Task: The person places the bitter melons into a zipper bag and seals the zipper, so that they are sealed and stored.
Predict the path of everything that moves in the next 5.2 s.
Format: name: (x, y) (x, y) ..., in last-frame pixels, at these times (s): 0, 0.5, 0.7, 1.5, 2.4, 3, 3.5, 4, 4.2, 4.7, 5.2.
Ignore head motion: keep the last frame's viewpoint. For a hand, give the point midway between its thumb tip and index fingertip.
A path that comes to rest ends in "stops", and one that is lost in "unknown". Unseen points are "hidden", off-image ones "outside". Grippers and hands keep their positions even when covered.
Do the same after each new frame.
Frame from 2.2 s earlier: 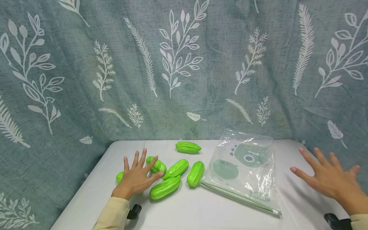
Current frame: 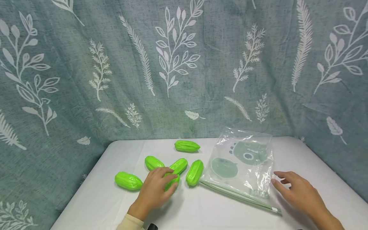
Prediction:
left hand: (182, 178) (194, 184) (199, 186) (219, 195) (227, 202) (228, 204) (228, 206) (230, 205) (231, 205) (234, 204) (236, 204)
right hand: (273, 175) (266, 176) (266, 177) (258, 181) (252, 191) (253, 195) (255, 187) (256, 184) (257, 186) (255, 184) (256, 191)

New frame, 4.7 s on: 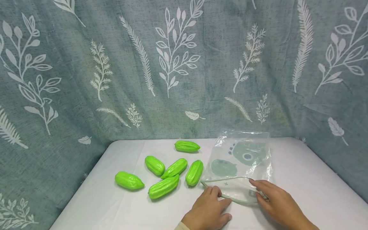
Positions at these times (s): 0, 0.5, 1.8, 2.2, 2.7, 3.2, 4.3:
right hand: (254, 184) (256, 192) (255, 181) (252, 184) (255, 186) (260, 185) (250, 180)

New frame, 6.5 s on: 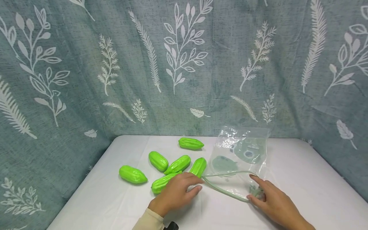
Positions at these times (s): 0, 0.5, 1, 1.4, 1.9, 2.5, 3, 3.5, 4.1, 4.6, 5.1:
left hand: (206, 182) (183, 172) (168, 165) (156, 162) (143, 160) (140, 163) (140, 167) (140, 170) (140, 172) (141, 171) (142, 167)

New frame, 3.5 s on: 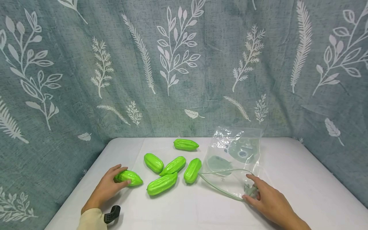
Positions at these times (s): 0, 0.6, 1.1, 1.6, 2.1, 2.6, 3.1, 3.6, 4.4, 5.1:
green bitter melon: (128, 178) (129, 177) (130, 175) (131, 170) (135, 170) (137, 170) (139, 169) (143, 167) (153, 168) (159, 167)
left hand: (136, 172) (135, 174) (136, 173) (137, 169) (141, 167) (143, 168) (144, 167) (149, 164) (159, 165) (166, 165)

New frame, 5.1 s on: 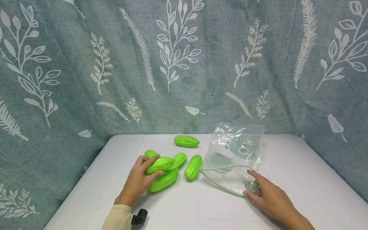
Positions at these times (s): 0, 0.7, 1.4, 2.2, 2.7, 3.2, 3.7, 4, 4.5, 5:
green bitter melon: (159, 165) (173, 168) (185, 172) (203, 183) (208, 183) (212, 182) (216, 183) (219, 183) (223, 183) (225, 182)
left hand: (166, 162) (178, 165) (186, 170) (205, 180) (211, 181) (213, 180) (217, 181) (220, 181) (225, 181) (224, 180)

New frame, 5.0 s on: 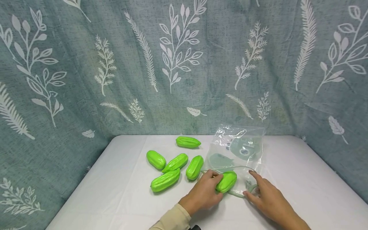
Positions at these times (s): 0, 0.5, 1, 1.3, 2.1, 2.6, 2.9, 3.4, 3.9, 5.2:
green bitter melon: (226, 182) (227, 181) (228, 180) (228, 179) (229, 179) (231, 179) (232, 178) (233, 175) (233, 172) (234, 170)
left hand: (225, 181) (228, 181) (231, 181) (231, 181) (235, 195) (238, 198) (240, 197) (243, 196) (243, 192) (240, 195)

